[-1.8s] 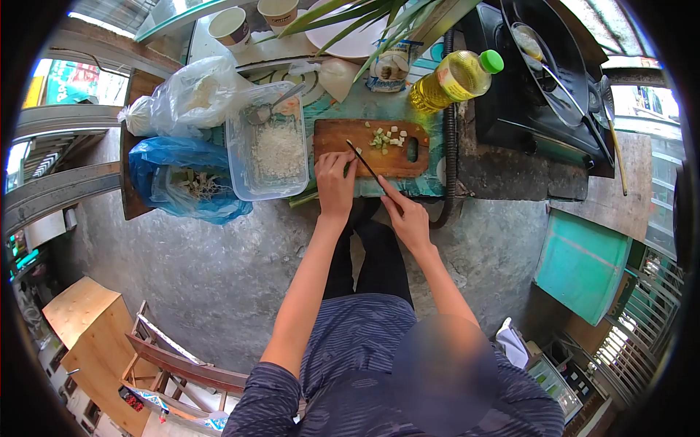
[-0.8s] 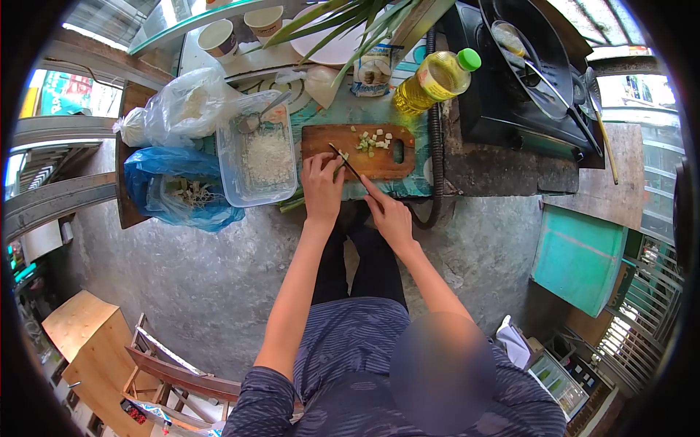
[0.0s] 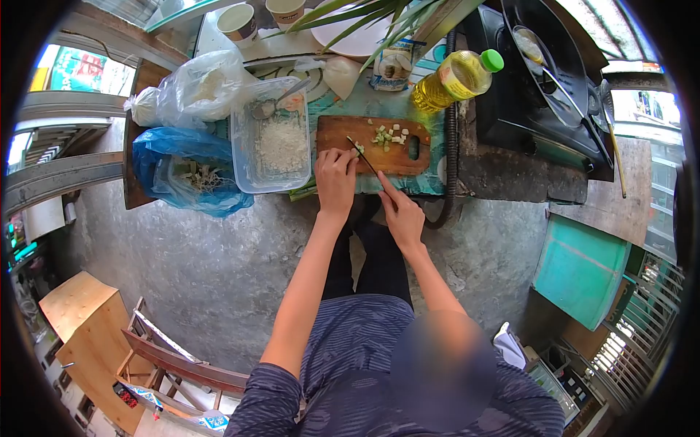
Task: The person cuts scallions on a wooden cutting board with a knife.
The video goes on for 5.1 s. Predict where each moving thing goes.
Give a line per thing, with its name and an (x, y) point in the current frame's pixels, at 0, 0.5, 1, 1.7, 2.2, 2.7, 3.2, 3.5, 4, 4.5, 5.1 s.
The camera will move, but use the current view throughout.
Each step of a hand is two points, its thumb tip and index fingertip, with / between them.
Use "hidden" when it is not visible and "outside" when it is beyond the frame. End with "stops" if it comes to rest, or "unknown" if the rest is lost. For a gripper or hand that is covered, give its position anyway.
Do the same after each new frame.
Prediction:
knife with wooden handle: (372, 167) (387, 158) (392, 163) (373, 164) stops
right hand: (383, 194)/(382, 172) (389, 187)/(392, 166) (401, 189)/(403, 169) (388, 189)/(384, 168) (386, 187)/(382, 167) (379, 186)/(375, 162) (380, 188)/(375, 165) stops

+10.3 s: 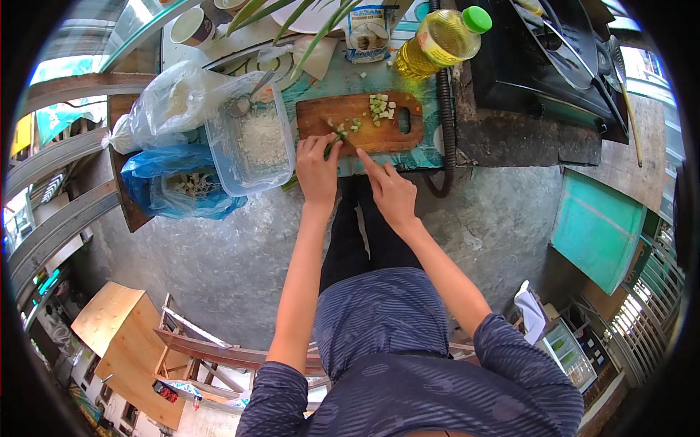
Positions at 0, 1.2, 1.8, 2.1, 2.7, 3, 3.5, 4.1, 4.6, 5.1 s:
knife with wooden handle: (354, 146) (369, 140) (365, 141) (369, 141) (365, 126) (368, 118) (352, 113) (358, 117) (171, 185) (158, 185)
bunch of green scallions: (308, 168) (312, 164) (319, 156) (341, 173) (344, 178) (344, 180) (338, 185) (331, 174) (331, 166) (322, 167)
left hand: (337, 143)/(331, 136) (337, 145)/(331, 133) (341, 142)/(331, 133) (345, 142)/(337, 135) (335, 139)/(344, 141) (336, 143)/(347, 145) (335, 138)/(350, 138) (325, 130)/(338, 132) (321, 144)/(335, 148) (309, 144)/(321, 143)
right hand: (371, 172)/(362, 148) (383, 169)/(379, 149) (378, 169)/(374, 150) (381, 168)/(378, 149) (362, 153)/(356, 154) (359, 145)/(356, 147) (348, 140)/(351, 141) (342, 152)/(342, 147) (199, 190)/(199, 182) (182, 185)/(187, 176)

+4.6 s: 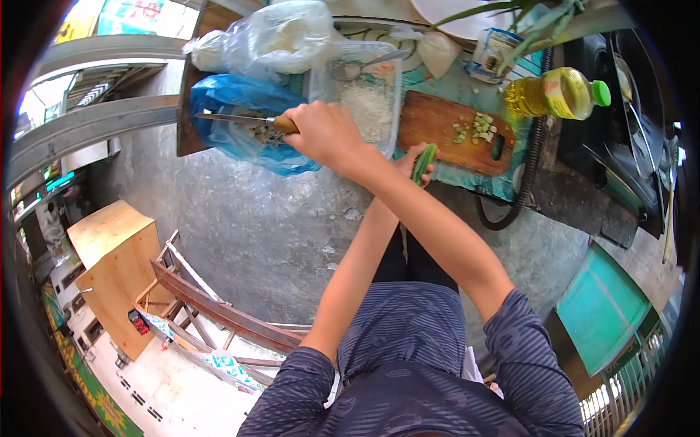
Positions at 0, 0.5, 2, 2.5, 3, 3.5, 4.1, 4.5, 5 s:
knife with wooden handle: (254, 120) (234, 115) (480, 141) (475, 124) (482, 123) (473, 150) (473, 137) (467, 136) (460, 138)
bunch of green scallions: (422, 165) (415, 162) (450, 163) (453, 164) (448, 160) (438, 156) (447, 181) (444, 178) (440, 179)
left hand: (422, 140)/(430, 149) (413, 135)/(421, 139) (452, 192)/(432, 153) (450, 172)/(442, 171) (431, 145)/(439, 167) (456, 144)/(443, 133) (464, 181)/(441, 145) (452, 188)/(437, 153) (449, 194)/(439, 159)
right hand: (285, 137)/(287, 128) (264, 125)/(273, 117) (471, 177)/(471, 176) (464, 153)/(460, 156) (460, 159)/(457, 155) (447, 179)/(453, 173) (456, 180)/(462, 169) (446, 182)/(452, 178) (439, 184)/(443, 182)

